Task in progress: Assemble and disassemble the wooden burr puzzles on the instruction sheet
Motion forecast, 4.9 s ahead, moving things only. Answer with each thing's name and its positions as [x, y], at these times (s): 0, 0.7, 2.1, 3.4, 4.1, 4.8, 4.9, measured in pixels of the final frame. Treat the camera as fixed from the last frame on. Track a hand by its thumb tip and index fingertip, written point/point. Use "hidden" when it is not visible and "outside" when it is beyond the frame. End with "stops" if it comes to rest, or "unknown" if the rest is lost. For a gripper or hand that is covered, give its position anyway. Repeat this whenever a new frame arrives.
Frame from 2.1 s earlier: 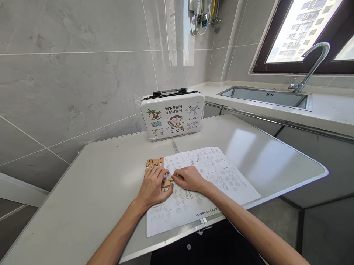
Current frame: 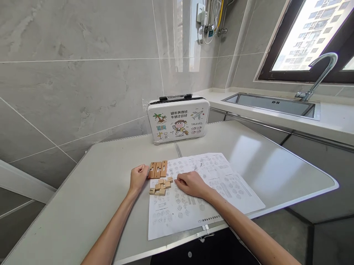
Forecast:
dark wooden notched slat: [152, 170] [152, 170] [148, 179] [174, 171] [189, 190] [193, 187] [195, 187]
dark wooden slat with C-shaped notch: [158, 169] [158, 169] [153, 178] [179, 175] [196, 196] [200, 194] [201, 192]
dark wooden notched slat: [164, 169] [164, 169] [158, 177] [181, 180] [200, 202] [204, 200] [205, 200]
left hand: [148, 168]/[139, 174] [147, 170]/[138, 175] [145, 170]/[138, 177] [145, 170]/[137, 177] [146, 169]/[137, 177] [167, 183]/[159, 192] [177, 188]/[172, 196]
right hand: [177, 181]/[183, 187] [177, 180]/[183, 187] [157, 168]/[157, 171] [189, 177]/[188, 171] [208, 193]/[202, 191] [210, 193]/[209, 193] [212, 194]/[212, 195]

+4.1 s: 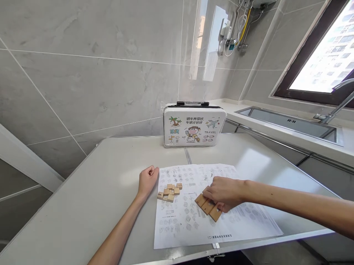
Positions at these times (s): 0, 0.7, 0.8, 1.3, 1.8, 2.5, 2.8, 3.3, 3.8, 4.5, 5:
dark wooden notched slat: [201, 198] [206, 196] [207, 196] [210, 193] [212, 187] [211, 175] [210, 174] [210, 176] stops
dark wooden notched slat: [215, 213] [219, 212] [220, 212] [224, 215] [222, 175] [220, 173] [216, 173] [213, 171] stops
left hand: [158, 169]/[149, 176] [180, 187]/[171, 195] [190, 194]/[184, 202] [208, 196]/[200, 198] [210, 190]/[204, 198] [206, 175]/[204, 184] [205, 176]/[204, 183] [206, 177]/[205, 184] [203, 175]/[204, 181] [207, 178]/[208, 182] [207, 178]/[209, 182]
right hand: [222, 205]/[215, 201] [224, 205]/[223, 205] [226, 206]/[226, 208] [228, 209]/[234, 215] [225, 177]/[222, 178] [222, 170]/[215, 167] [221, 172]/[212, 167] [220, 174]/[211, 167] [221, 176]/[211, 165] [221, 174]/[213, 162] [219, 177]/[209, 171]

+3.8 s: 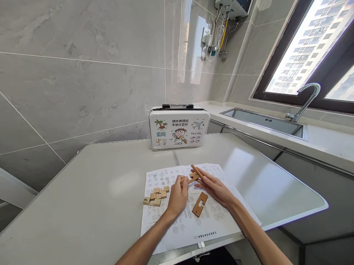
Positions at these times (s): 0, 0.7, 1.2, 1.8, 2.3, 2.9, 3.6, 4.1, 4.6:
dark wooden notched slat: [194, 177] [192, 179] [193, 179] [198, 177] [198, 177] [198, 176] [185, 168] [186, 169] [193, 172]
dark wooden slat with C-shaped notch: [200, 205] [200, 205] [200, 205] [200, 205] [200, 205] [200, 205] [199, 207] [198, 204] [212, 173]
dark wooden notched slat: [197, 172] [197, 171] [198, 172] [193, 178] [193, 178] [192, 178] [183, 172] [185, 173] [191, 177]
left hand: [189, 178]/[189, 184] [192, 180]/[194, 184] [192, 181]/[194, 184] [193, 181]/[196, 184] [193, 181]/[197, 184] [194, 180]/[196, 182] [183, 174]/[186, 179] [185, 175]/[186, 180] [192, 180]/[193, 182]
right hand: [204, 178]/[196, 167] [204, 176]/[198, 165] [203, 178]/[194, 173] [199, 186]/[191, 184] [198, 186]/[192, 187] [198, 185]/[191, 184] [191, 200]/[199, 201] [195, 191]/[205, 201] [213, 172]/[212, 176]

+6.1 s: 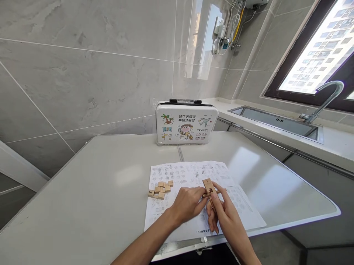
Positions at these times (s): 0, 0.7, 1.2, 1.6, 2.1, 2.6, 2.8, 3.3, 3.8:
dark wooden notched slat: [206, 194] [210, 193] [212, 190] [213, 190] [214, 191] [213, 188] [214, 183] [222, 167] [220, 164]
dark wooden slat with C-shaped notch: [209, 187] [217, 192] [210, 191] [209, 190] [210, 191] [211, 189] [213, 184] [221, 166] [219, 163]
dark wooden notched slat: hidden [214, 193] [211, 189] [212, 188] [213, 188] [215, 185] [216, 180] [221, 165] [219, 162]
right hand: [212, 193]/[209, 182] [220, 189]/[214, 185] [217, 198]/[218, 194] [214, 196]/[220, 204] [216, 195]/[219, 205] [218, 193]/[223, 203] [220, 187]/[225, 195] [223, 168]/[229, 175] [222, 168]/[225, 174]

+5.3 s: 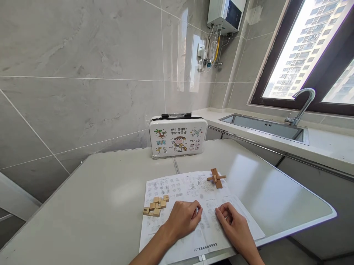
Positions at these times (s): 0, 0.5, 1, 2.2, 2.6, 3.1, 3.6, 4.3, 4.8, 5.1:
pale notched block with black mark: [152, 212] [152, 212] [162, 205] [189, 212] [189, 215] [189, 217] [197, 215] [203, 217] [203, 219] [203, 221]
pale wooden notched block: [158, 205] [158, 205] [165, 199] [194, 206] [195, 209] [195, 210] [199, 210] stops
pale wooden notched block: [161, 199] [161, 199] [166, 193] [197, 200] [197, 204] stops
left hand: [201, 211]/[200, 213] [200, 211]/[200, 213] [170, 208]/[171, 193] [195, 220]/[193, 196] [196, 224]/[195, 201] [190, 221]/[183, 212] [197, 219]/[193, 212] [193, 208]/[196, 197] [195, 210]/[196, 198] [195, 207]/[193, 194]
right hand: [216, 209]/[220, 217] [217, 209]/[220, 216] [218, 208]/[221, 216] [218, 207]/[222, 215] [218, 207]/[221, 214] [218, 207]/[222, 215] [214, 215]/[211, 213] [212, 214]/[208, 212] [212, 215]/[208, 213] [211, 216]/[208, 216]

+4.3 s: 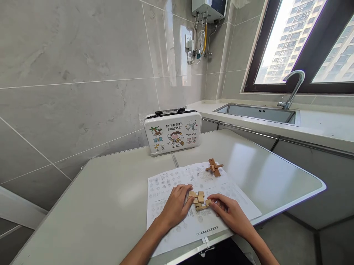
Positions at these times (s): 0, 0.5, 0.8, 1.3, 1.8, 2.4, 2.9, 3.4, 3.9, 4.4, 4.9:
pale notched block with black mark: [203, 205] [203, 207] [203, 208] [202, 206] [190, 194] [180, 188] [179, 183] stops
pale wooden notched block: [196, 194] [197, 195] [196, 195] [193, 192] [191, 193] [186, 191] [184, 189] [184, 187] [184, 188] [177, 181] [180, 183]
left hand: [193, 198]/[195, 188] [194, 199]/[195, 189] [194, 197]/[192, 186] [188, 191]/[183, 180] [186, 190]/[182, 183] [179, 184]/[176, 179] [179, 182]/[175, 177] [184, 186]/[180, 177] [188, 192]/[183, 177] [184, 187]/[176, 173] [186, 189]/[178, 175]
right hand: [211, 202]/[208, 200] [210, 202]/[207, 201] [210, 204]/[207, 203] [209, 199]/[205, 200] [191, 184]/[191, 186] [182, 179]/[182, 181] [182, 176]/[183, 180] [181, 176]/[184, 180] [182, 176]/[185, 181] [184, 174]/[185, 180] [182, 178]/[182, 179]

